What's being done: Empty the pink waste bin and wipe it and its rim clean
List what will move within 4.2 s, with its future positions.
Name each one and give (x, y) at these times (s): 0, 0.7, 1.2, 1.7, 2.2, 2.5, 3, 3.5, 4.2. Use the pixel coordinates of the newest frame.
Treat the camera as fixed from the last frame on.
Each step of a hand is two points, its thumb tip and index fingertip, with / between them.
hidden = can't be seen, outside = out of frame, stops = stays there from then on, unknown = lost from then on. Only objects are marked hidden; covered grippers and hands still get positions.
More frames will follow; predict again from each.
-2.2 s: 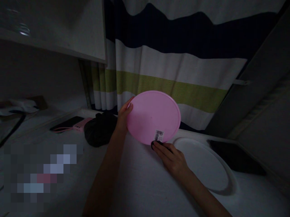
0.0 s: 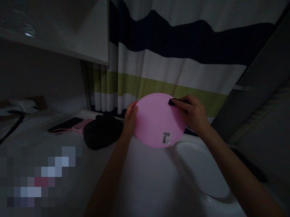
dark wiping cloth: (174, 102) (172, 135) (163, 137) (169, 95) (168, 120) (160, 141) (163, 125) (165, 123) (152, 122)
left hand: (137, 106)/(139, 103) (137, 106)/(141, 103) (138, 107)/(141, 102) (143, 108)/(141, 101) (142, 107)/(142, 101) stops
right hand: (177, 105)/(171, 101) (179, 141)/(170, 135) (168, 145)/(161, 137) (172, 99)/(166, 94) (172, 127)/(166, 120) (163, 150)/(157, 143) (167, 132)/(160, 126) (167, 130)/(162, 123) (151, 129)/(148, 123)

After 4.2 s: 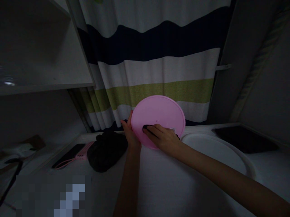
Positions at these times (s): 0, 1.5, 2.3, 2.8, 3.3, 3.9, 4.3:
pink plastic waste bin: (158, 122) (160, 121) (158, 120) (161, 121) (161, 120) (162, 121) (165, 121)
dark wiping cloth: (148, 128) (155, 144) (145, 134) (146, 132) (179, 120) (175, 126) (148, 136)
left hand: (121, 119)/(133, 110) (138, 118)/(136, 111) (134, 118)/(133, 112) (137, 118)/(136, 111) (137, 118)/(136, 111) (134, 118)/(136, 111) (137, 118)/(139, 112)
right hand: (149, 135)/(144, 131) (160, 153)/(152, 147) (149, 144)/(143, 135) (150, 139)/(145, 131) (182, 120)/(178, 114) (172, 126)/(171, 121) (149, 140)/(144, 133)

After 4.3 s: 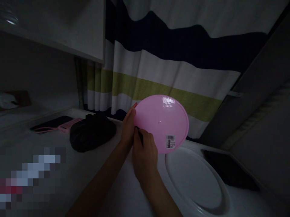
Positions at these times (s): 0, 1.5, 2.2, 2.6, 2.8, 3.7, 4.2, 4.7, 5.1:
pink plastic waste bin: (161, 124) (156, 120) (157, 122) (155, 122) (159, 123) (165, 127) stops
dark wiping cloth: (139, 132) (136, 137) (151, 93) (133, 109) (158, 127) (182, 105) (166, 106) (148, 117) (189, 147)
left hand: (135, 109)/(138, 104) (131, 108)/(133, 104) (133, 107)/(135, 103) (121, 106)/(136, 103) (125, 109)/(140, 105) (138, 112)/(142, 106) stops
right hand: (138, 136)/(136, 128) (135, 142)/(133, 134) (152, 99)/(150, 98) (133, 114)/(132, 111) (132, 125)/(130, 121) (184, 110)/(180, 103) (166, 113)/(164, 105) (148, 123)/(147, 120) (194, 127)/(191, 124)

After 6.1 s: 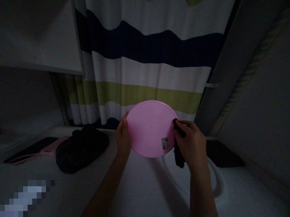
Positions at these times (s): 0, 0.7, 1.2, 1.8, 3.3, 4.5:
dark wiping cloth: (178, 143) (180, 136) (173, 109) (165, 146) (162, 148) (161, 107)
right hand: (176, 128)/(175, 120) (180, 134)/(172, 120) (172, 116)/(166, 106) (174, 156)/(162, 148) (171, 155)/(161, 149) (164, 113)/(158, 106)

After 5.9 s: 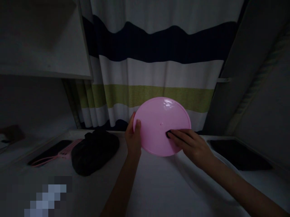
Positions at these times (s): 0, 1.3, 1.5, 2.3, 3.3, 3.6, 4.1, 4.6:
dark wiping cloth: (170, 134) (156, 151) (148, 149) (144, 143) (162, 130) (148, 134) (138, 130) (139, 109)
left hand: (138, 120)/(135, 113) (134, 121)/(133, 114) (135, 120)/(133, 113) (134, 121)/(133, 115) (125, 124)/(133, 114) (125, 124)/(133, 114) unknown
right hand: (178, 140)/(167, 133) (162, 160)/(154, 152) (152, 156)/(145, 149) (147, 150)/(142, 141) (161, 136)/(157, 126) (147, 140)/(143, 131) (137, 139)/(133, 131) (136, 116)/(135, 113)

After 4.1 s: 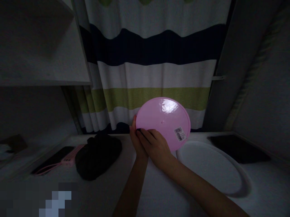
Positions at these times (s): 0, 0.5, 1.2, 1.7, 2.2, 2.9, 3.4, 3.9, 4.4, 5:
dark wiping cloth: (141, 131) (140, 111) (176, 101) (162, 127) (152, 121) (175, 121) (155, 110) (156, 130) (189, 119) (149, 119)
right hand: (140, 140)/(137, 133) (138, 118)/(137, 116) (178, 106)/(173, 102) (165, 133)/(161, 127) (153, 127)/(150, 121) (177, 128)/(171, 120) (156, 116)/(153, 113) (158, 136)/(154, 130) (190, 127)/(185, 118) (147, 126)/(146, 123)

